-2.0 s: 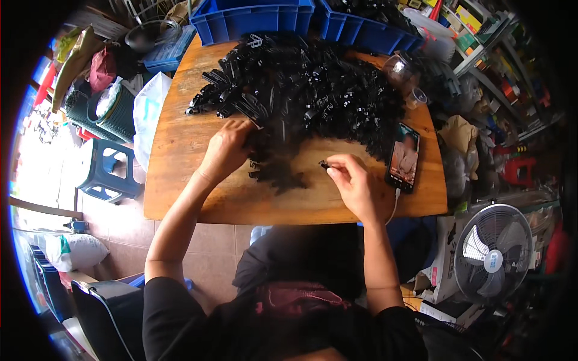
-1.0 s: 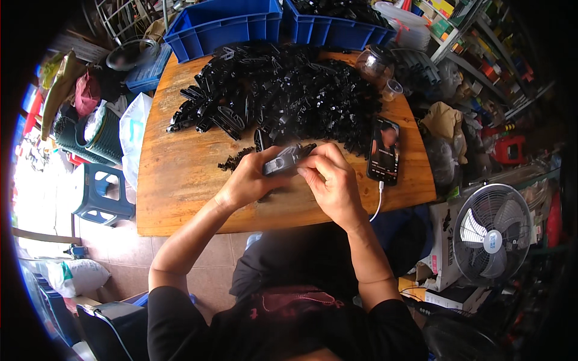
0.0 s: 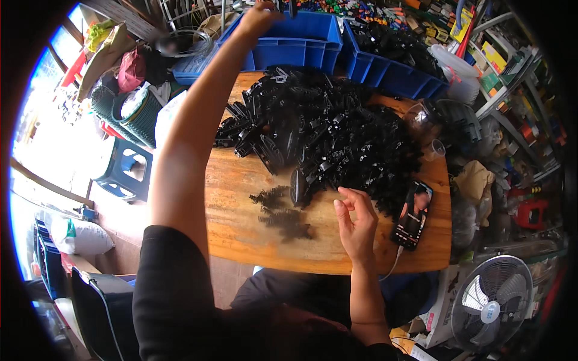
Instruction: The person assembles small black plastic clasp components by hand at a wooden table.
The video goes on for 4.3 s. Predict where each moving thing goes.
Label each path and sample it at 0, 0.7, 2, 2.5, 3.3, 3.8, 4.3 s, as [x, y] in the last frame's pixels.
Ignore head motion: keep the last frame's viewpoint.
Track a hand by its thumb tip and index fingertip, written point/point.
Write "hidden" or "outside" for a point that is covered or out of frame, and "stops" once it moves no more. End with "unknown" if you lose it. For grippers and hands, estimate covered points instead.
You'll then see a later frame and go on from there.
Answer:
black oblong plastic shell: hidden [280, 163] [328, 206] [317, 218] [247, 166] [256, 155] [284, 157]
black oblong plastic shell: hidden hidden [266, 181] [266, 181] [266, 181] [276, 181] [309, 185]
small black plastic clip: hidden hidden hidden hidden hidden [323, 215] [349, 212]
left hand: [283, 23]/[283, 15] [271, 159]/[282, 152] [319, 225]/[334, 203] [319, 235]/[331, 212] [257, 173]/[264, 160] [272, 165]/[283, 161] [297, 173]/[312, 171]
right hand: [340, 201]/[343, 189] [317, 205]/[314, 201] [340, 223]/[342, 214] [326, 227]/[328, 223] [336, 223]/[338, 215] [330, 224]/[330, 219] [358, 216]/[358, 208]

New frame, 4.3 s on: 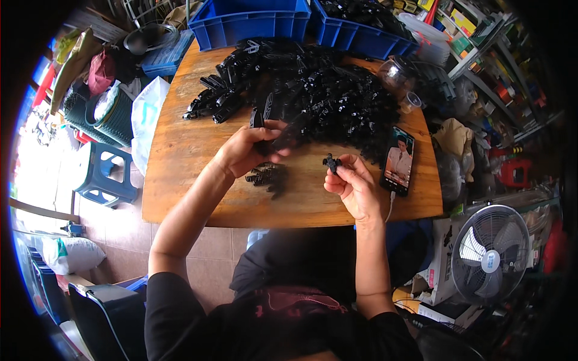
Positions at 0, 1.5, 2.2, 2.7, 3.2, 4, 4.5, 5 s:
black oblong plastic shell: [287, 137] [311, 165] [301, 165] hidden hidden hidden hidden hidden
black oblong plastic shell: hidden hidden hidden [227, 99] [234, 130] [286, 154] [299, 159] [302, 158]
small black plastic clip: hidden hidden hidden [328, 163] [321, 165] [313, 165] hidden hidden
left hand: [273, 131]/[287, 128] [303, 181]/[302, 159] [302, 187]/[300, 165] [225, 124]/[233, 115] [231, 129]/[234, 119] [286, 143]/[295, 135] [296, 154]/[298, 145] [299, 174]/[305, 147]
right hand: [341, 166]/[339, 159] [308, 169]/[323, 148] [308, 176]/[316, 158] [333, 164]/[333, 158] [328, 173]/[327, 162] [316, 168]/[315, 153] [312, 166]/[314, 163] [307, 165]/[317, 149]

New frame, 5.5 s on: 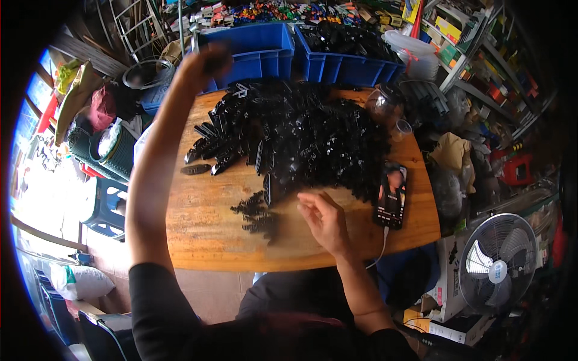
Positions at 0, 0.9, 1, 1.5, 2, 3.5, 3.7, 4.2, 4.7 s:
pile of black plastic shells: [271, 129] [290, 143] [288, 136] [272, 141] [272, 147] [257, 134] stops
small black plastic clip: hidden hidden hidden hidden hidden [359, 86] [359, 86] [359, 86] [343, 86]
left hand: [227, 43]/[232, 46] [279, 124]/[284, 106] [258, 105]/[260, 93] [248, 82]/[249, 79] [253, 94]/[256, 91] [215, 65]/[212, 62] [219, 67]/[216, 64] [244, 92]/[243, 72] [219, 148]/[224, 142]
right hand: [307, 205]/[308, 194] [299, 212]/[300, 208] [292, 208]/[293, 204] [325, 80]/[342, 79] [298, 100]/[309, 90] [291, 68]/[296, 66] [295, 89]/[294, 87] [327, 142]/[319, 132] [365, 90]/[365, 89]

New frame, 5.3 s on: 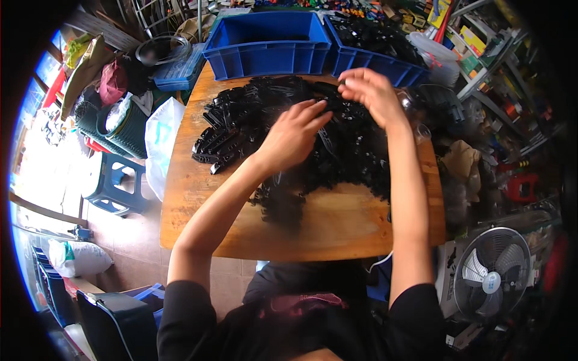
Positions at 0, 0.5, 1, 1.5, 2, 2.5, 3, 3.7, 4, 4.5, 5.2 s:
small black plastic clip: [344, 83] [367, 197] [350, 202] hidden hidden hidden hidden hidden hidden hidden hidden
black oblong plastic shell: [325, 140] [326, 165] [333, 189] [332, 199] [335, 205] [301, 183] [269, 161] [300, 174] [307, 182] hidden hidden
black oblong plastic shell: hidden hidden hidden hidden hidden hidden [289, 149] [323, 186] [320, 195] [332, 202] [297, 131]
left hand: [304, 136]/[320, 122] [325, 177]/[323, 160] [330, 211]/[335, 192] [331, 215]/[338, 189] [330, 217]/[334, 195] [279, 138]/[269, 127] [276, 143]/[295, 137] [321, 180]/[328, 180] [329, 194]/[328, 191] [330, 215]/[332, 192] [298, 143]/[287, 126]
right hand: [349, 82]/[344, 80] [378, 192]/[370, 184] [347, 205]/[346, 194] [336, 208]/[337, 203] [342, 204]/[351, 191] [356, 180]/[356, 171] [357, 191]/[359, 185] [356, 204]/[362, 197] [336, 206]/[338, 202] [340, 208]/[346, 201] [344, 184]/[347, 176]

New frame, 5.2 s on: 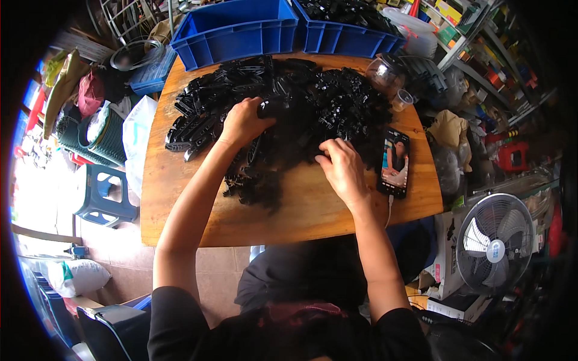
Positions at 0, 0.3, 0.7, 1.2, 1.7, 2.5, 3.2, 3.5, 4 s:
black oblong plastic shell: [269, 109] [243, 108] [250, 125] [255, 130] hidden hidden hidden hidden hidden
black oblong plastic shell: hidden hidden [283, 129] [288, 133] [306, 151] [265, 99] hidden hidden hidden
small black plastic clip: hidden hidden hidden hidden hidden hidden [321, 170] [339, 164] [328, 163]
left hand: [272, 121]/[259, 105] [263, 117]/[258, 106] [271, 138]/[281, 128] [278, 148]/[286, 136] [297, 179]/[303, 147] [283, 108]/[282, 107] [266, 104]/[269, 98] [271, 112]/[274, 105] [290, 132]/[294, 129]
right hand: [324, 156]/[325, 148] [326, 172]/[326, 163] [330, 175]/[332, 162] [326, 178]/[330, 168] [316, 169]/[312, 164] [317, 153]/[334, 129] [334, 167]/[329, 163] [349, 169]/[346, 161] [327, 166]/[332, 143]

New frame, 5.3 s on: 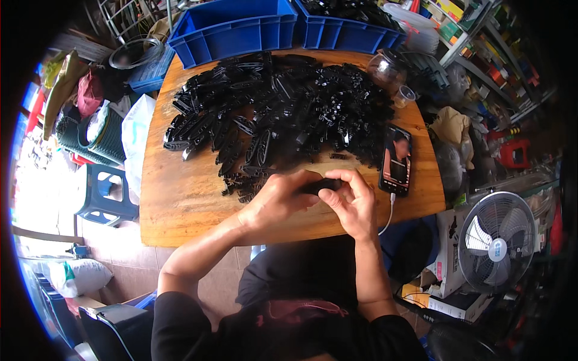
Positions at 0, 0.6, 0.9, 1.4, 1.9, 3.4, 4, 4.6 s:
black oblong plastic shell: [321, 186] [277, 133] [259, 111] [292, 146] [290, 146] [250, 145] [265, 137] [273, 152]
black oblong plastic shell: hidden hidden hidden [323, 149] [326, 159] hidden hidden [288, 152]
small black plastic clip: hidden [336, 156] [347, 162] [333, 159] hidden hidden hidden hidden
black oblong plastic shell: hidden hidden hidden hidden hidden hidden [293, 155] [300, 170]
left hand: [314, 199]/[318, 178] [275, 137]/[279, 123] [269, 122]/[269, 112] [311, 162]/[317, 145] [309, 164]/[316, 156] [251, 152]/[251, 136] [285, 154]/[293, 137] [291, 173]/[300, 160]
right hand: [321, 192]/[332, 172] [341, 159]/[339, 153] [346, 169]/[348, 154] [328, 168]/[334, 149] [325, 178]/[329, 167] [344, 162]/[345, 157] [352, 163]/[347, 156] [316, 180]/[316, 175]

